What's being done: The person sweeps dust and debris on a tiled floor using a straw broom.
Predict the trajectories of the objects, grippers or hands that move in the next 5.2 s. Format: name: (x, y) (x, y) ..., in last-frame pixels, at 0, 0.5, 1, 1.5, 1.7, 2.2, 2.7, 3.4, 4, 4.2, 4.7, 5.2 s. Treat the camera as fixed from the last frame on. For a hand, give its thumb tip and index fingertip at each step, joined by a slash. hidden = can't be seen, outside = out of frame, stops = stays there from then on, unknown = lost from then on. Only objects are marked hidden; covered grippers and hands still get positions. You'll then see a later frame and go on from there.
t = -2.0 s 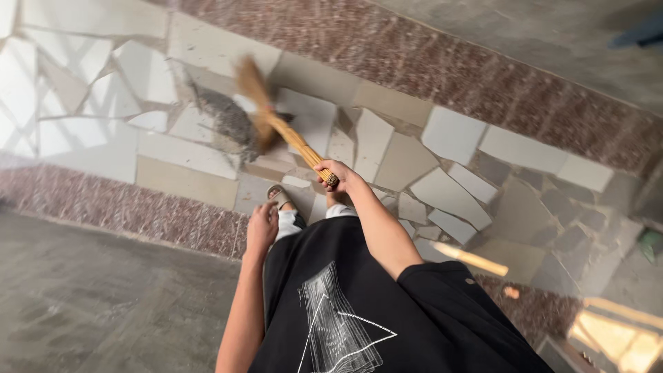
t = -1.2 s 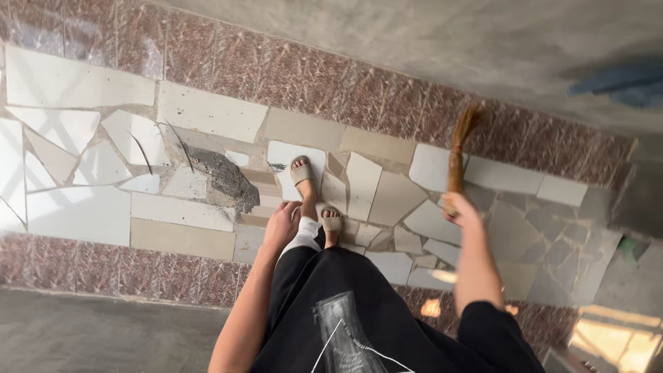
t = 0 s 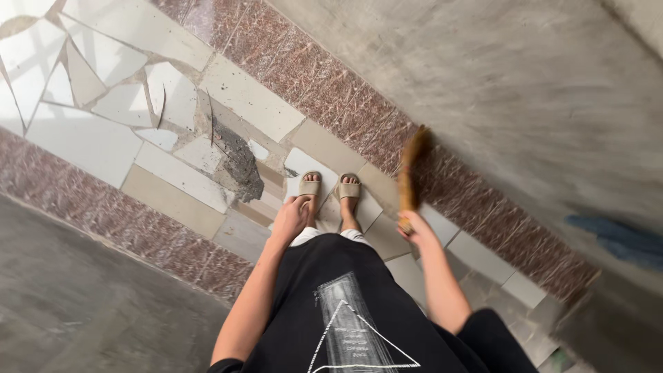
straw broom: (407, 181) (325, 128) (386, 173) (196, 92) (178, 88) (252, 111) (146, 58) (213, 270) (192, 172) (164, 179) (237, 301) (175, 236)
left hand: (308, 205)/(309, 198) (325, 202)/(325, 195) (304, 178)/(305, 171) (216, 182)/(218, 176) (207, 167)/(209, 160) (201, 169)/(203, 163) (169, 175)/(169, 169) (203, 222)/(194, 223) (231, 226)/(224, 229) (214, 237)/(207, 240) (230, 293)/(221, 295) (233, 297)/(228, 300)
right hand: (396, 208)/(398, 213) (387, 197)/(380, 184) (404, 203)/(406, 207) (236, 119)/(240, 125) (255, 133)/(254, 141) (258, 116)/(263, 120) (226, 96)/(226, 88) (238, 183)/(225, 201) (182, 125)/(178, 129) (154, 120)/(149, 132) (222, 227)/(222, 237) (149, 200)/(149, 199)

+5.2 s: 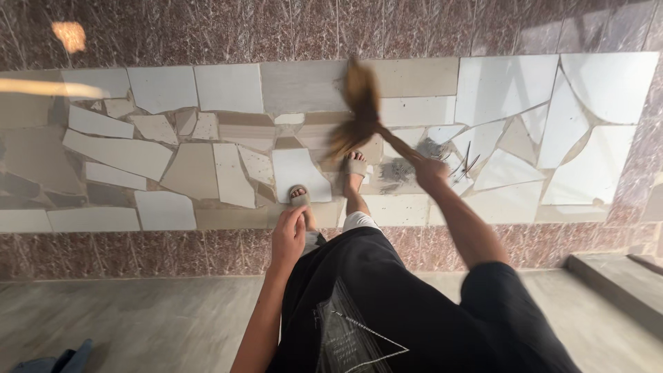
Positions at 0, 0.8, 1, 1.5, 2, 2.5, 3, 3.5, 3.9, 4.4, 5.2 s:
straw broom: (384, 134) (300, 41) (397, 44) (342, 15) (313, 75) (438, 86) (418, 68) (503, 105) (475, 35) (481, 45) (510, 50)
left hand: (302, 218)/(303, 206) (315, 98)/(322, 85) (301, 62)/(310, 51) (316, 29)/(324, 22) (356, 74)/(363, 66) (402, 71)/(410, 64) (438, 79)/(448, 74) (438, 92)/(445, 87) (477, 66)/(487, 61) outside (567, 32)/(571, 35)
right hand: (421, 171)/(422, 165) (352, 86)/(352, 89) (413, 96)/(412, 101) (358, 144)/(359, 138) (337, 111)/(350, 119) (455, 133)/(458, 142) (447, 166)/(448, 167) (495, 160)/(499, 168) (491, 137)/(493, 134) (484, 88)/(483, 101) (500, 122)/(498, 131)

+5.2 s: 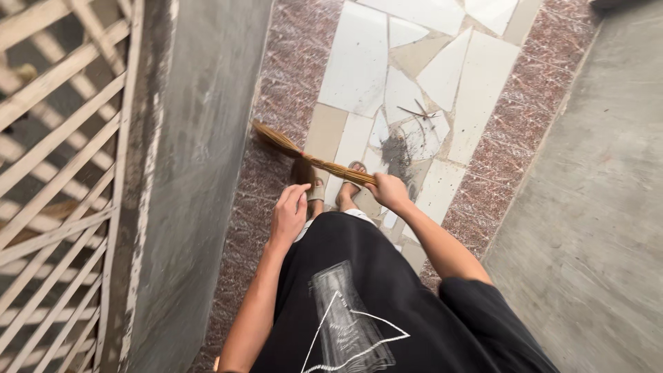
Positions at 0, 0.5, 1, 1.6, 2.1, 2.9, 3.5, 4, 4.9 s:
straw broom: (312, 161) (409, 90) (451, 253) (420, 210) (450, 189) (421, 163) (413, 290) (427, 242) (409, 332)
left hand: (303, 194)/(307, 185) (368, 164)/(373, 156) (425, 150)/(428, 151) (386, 128)/(386, 127) (421, 156)/(424, 156) (401, 126)/(402, 126) (421, 159)/(421, 158) (408, 196)/(410, 193) (453, 234)/(454, 233)
right hand: (368, 184)/(376, 181) (459, 194)/(470, 185) (369, 316)/(370, 332) (387, 200)/(383, 206) (379, 232)/(375, 223) (384, 170)/(387, 170) (337, 342)/(348, 341) (402, 234)/(397, 234) (388, 307)/(380, 306)

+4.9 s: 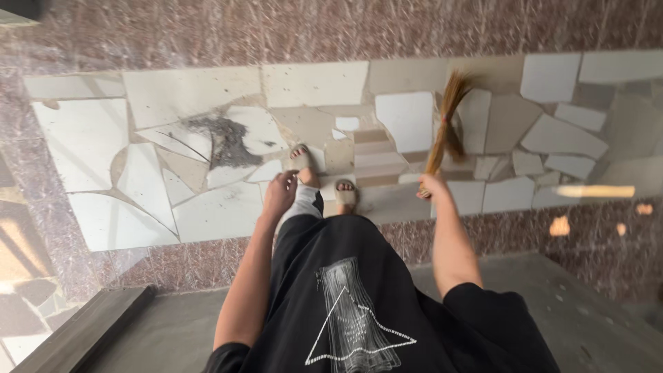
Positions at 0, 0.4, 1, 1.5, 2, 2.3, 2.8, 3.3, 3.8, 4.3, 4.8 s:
straw broom: (441, 135) (266, 107) (455, 39) (267, 10) outside (295, 29) (135, 108) (211, 76) (164, 147) (93, 177) (148, 208)
left hand: (295, 175)/(296, 168) (247, 159)/(248, 151) (253, 113)/(253, 106) (267, 109)/(265, 104) (245, 92)/(243, 85) (229, 120)/(227, 113) (226, 183)/(224, 178) (203, 149)/(202, 143) (230, 216)/(227, 210) (206, 221)/(204, 216) (180, 201)/(178, 201)
right hand: (413, 175)/(416, 177) (300, 160)/(301, 146) (473, 88)/(475, 80) (303, 48)/(300, 42) (385, 35)/(379, 16) (309, 58)/(312, 48) (194, 104)/(191, 100) (295, 74)/(292, 66) (193, 144)/(198, 144) (140, 147)/(147, 146) (125, 105)/(132, 115)

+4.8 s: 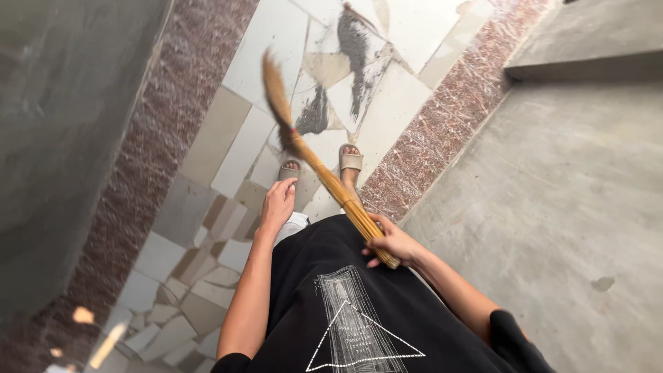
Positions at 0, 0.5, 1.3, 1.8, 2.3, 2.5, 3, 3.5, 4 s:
straw broom: (306, 151) (309, 133) (266, 155) (254, 134) (249, 122) (240, 101) (158, 169) (201, 29) (181, 13)
left hand: (292, 190)/(294, 182) (275, 228)/(274, 219) (215, 198)/(217, 188) (217, 234)/(219, 225) (191, 226)/(193, 216) (186, 236)/(186, 225) (145, 196)/(145, 185) (153, 141)/(154, 131) (127, 52)/(133, 43)
right hand: (370, 244)/(368, 215) (341, 157)/(340, 149) (321, 194)/(321, 178) (322, 209)/(322, 180) (274, 163)/(282, 146) (281, 171)/(288, 149) (214, 186)/(214, 173) (243, 90)/(249, 74) (209, 63)/(213, 54)

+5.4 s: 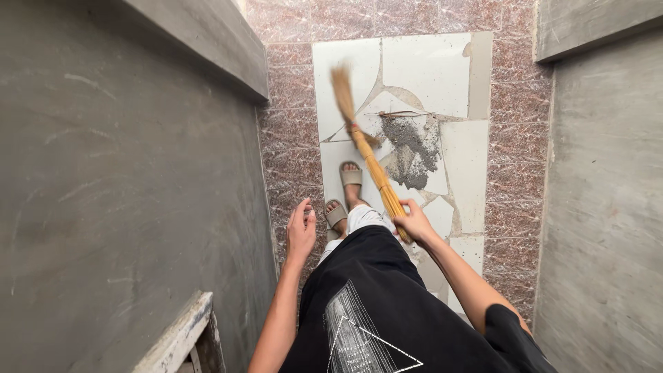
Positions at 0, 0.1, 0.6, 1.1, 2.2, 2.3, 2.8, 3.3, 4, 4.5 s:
straw broom: (362, 144) (341, 141) (377, 99) (355, 80) (355, 19) (371, 39) (451, 159) (450, 49) (503, 105) (478, 44)
left hand: (312, 212)/(307, 198) (317, 197)/(313, 183) (338, 138)/(338, 120) (400, 109)/(406, 93) (403, 40)/(413, 41) (395, 49)/(403, 50) (443, 83)/(446, 85) (467, 76)/(470, 78) (494, 17)/(495, 25) outside
right hand: (393, 220)/(398, 203) (390, 223)/(393, 205) (383, 139)/(385, 136) (384, 180)/(387, 162) (336, 78)/(342, 71) (350, 73)/(350, 69) (402, 174)/(412, 184) (398, 112)/(408, 109) (424, 126)/(439, 139) (444, 53)/(449, 58)

